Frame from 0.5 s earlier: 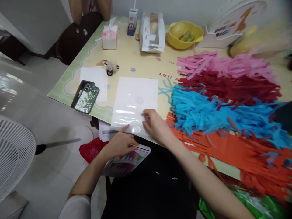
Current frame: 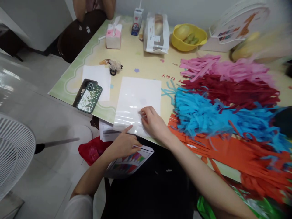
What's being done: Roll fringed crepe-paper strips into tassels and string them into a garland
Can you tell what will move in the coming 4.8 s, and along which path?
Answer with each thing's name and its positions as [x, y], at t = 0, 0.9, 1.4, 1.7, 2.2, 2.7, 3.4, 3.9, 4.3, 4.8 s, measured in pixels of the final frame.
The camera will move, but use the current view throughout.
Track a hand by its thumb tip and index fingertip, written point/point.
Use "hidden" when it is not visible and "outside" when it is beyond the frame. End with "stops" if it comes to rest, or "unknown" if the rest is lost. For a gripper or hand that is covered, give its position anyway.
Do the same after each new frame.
stack of printed tassel garland cards: [130, 161] [129, 163] [133, 174] [186, 216] outside outside outside hidden hidden hidden
left hand: [141, 148]/[142, 148] [141, 148]/[142, 149] [143, 157]/[145, 154] [176, 177]/[176, 167] [201, 193]/[207, 186] [202, 193]/[198, 186] outside [221, 143]/[229, 134] [198, 116]/[204, 109] [182, 111]/[184, 99]
right hand: [145, 118]/[140, 113] [144, 117]/[137, 113] [160, 116]/[164, 105] [209, 193]/[213, 174] [220, 196]/[226, 185] [223, 203]/[212, 197] outside outside/[265, 216] [229, 141]/[231, 129] [252, 159]/[243, 146]

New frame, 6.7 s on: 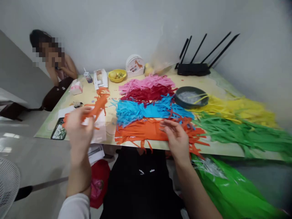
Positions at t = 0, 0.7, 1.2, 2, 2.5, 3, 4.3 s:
orange fringed crepe-paper strip: [94, 108] [126, 132] [135, 124] [138, 129] [141, 132] [138, 131] [138, 136]
left hand: [90, 116]/[91, 112] [115, 133]/[120, 131] [122, 122]/[125, 116] [135, 132]/[131, 127] [137, 132]/[130, 134] [136, 134]/[126, 137] [131, 135]/[127, 136]
right hand: [165, 127]/[163, 120] [142, 128]/[131, 125] [155, 122]/[143, 114] [159, 125]/[146, 129] [166, 126]/[151, 133] [143, 131]/[151, 135] [148, 136]/[151, 137]

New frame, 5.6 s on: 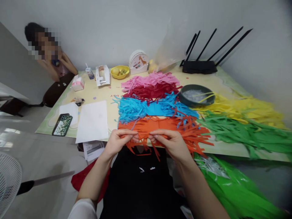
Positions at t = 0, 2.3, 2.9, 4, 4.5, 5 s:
orange fringed crepe-paper strip: [143, 135] [147, 143] [144, 141] [141, 143] [142, 144] [140, 143]
left hand: [135, 135]/[138, 134] [146, 127]/[145, 128] [145, 127]/[142, 127] [140, 134]/[140, 132] [136, 133]/[139, 133] [137, 135]/[137, 134]
right hand: [152, 135]/[149, 133] [186, 84]/[186, 90] [166, 108]/[164, 105] [141, 132]/[139, 130] [140, 133]/[139, 132] [138, 132]/[139, 133]

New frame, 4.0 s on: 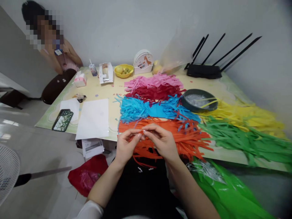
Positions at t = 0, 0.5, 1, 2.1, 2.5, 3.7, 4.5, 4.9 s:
orange fringed crepe-paper strip: [142, 143] [143, 145] [141, 143] [140, 143] [134, 146] [92, 93] stops
blue fringed crepe-paper strip: [156, 110] [156, 110] [156, 110] [156, 110] [156, 110] [158, 109] [144, 95] [98, 90]
left hand: [143, 134]/[143, 132] [139, 133]/[141, 133] [139, 135]/[139, 134] [139, 139]/[138, 134] [131, 137]/[131, 139] [156, 114]/[154, 112] [122, 84]/[122, 85] [94, 86]/[93, 85]
right hand: [144, 132]/[142, 131] [143, 133]/[142, 132] [141, 132]/[142, 133] [138, 133]/[139, 134] [133, 132]/[133, 134] [164, 111]/[162, 112] [158, 101]/[158, 100] [161, 108]/[163, 112]

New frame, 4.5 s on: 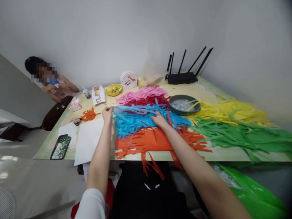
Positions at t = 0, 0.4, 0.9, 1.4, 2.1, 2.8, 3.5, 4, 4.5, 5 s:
blue fringed crepe-paper strip: [134, 110] [90, 115] [125, 138] [132, 141] [133, 141] [132, 143] [134, 144] [132, 144] stops
left hand: [113, 105]/[112, 105] [86, 113]/[86, 112] [116, 140]/[117, 139] [118, 141]/[120, 140] [123, 143]/[121, 144] [120, 146]/[119, 147] [123, 146]/[122, 145] [122, 146]/[119, 146] [122, 146]/[124, 145] [121, 148]/[123, 148]
right hand: [148, 113]/[149, 112] [150, 120]/[153, 123] [129, 134]/[129, 134] [145, 139]/[139, 138] [140, 140]/[140, 138] [141, 144]/[142, 145] [141, 143]/[140, 141] [142, 146]/[140, 149] [140, 144]/[139, 143] [141, 145]/[137, 145]

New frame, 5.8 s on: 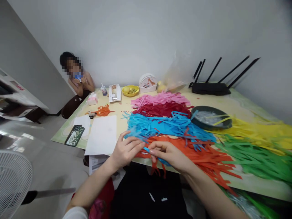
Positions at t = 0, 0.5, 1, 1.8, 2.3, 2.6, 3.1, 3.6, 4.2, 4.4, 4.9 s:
blue fringed crepe-paper strip: [146, 148] [162, 142] [161, 166] [157, 168] [145, 167] [145, 165] [145, 165] [146, 172] [151, 169] [150, 170] [146, 168]
left hand: [139, 148]/[147, 147] [160, 137]/[163, 135] [159, 145]/[159, 153] [158, 147]/[159, 152] [143, 147]/[144, 149] [145, 148]/[146, 149] [146, 150]/[147, 152] [149, 153]/[150, 154] [151, 156]/[148, 149] [149, 154]/[148, 152] [148, 152]/[146, 150]
right hand: [147, 151]/[148, 155] [161, 139]/[156, 138] [196, 111]/[198, 110] [176, 134]/[176, 134] [150, 146]/[149, 148] [148, 148]/[149, 151] [149, 149]/[150, 152] [150, 151]/[150, 152] [151, 151]/[152, 150] [150, 150]/[151, 150] [148, 147]/[149, 150]

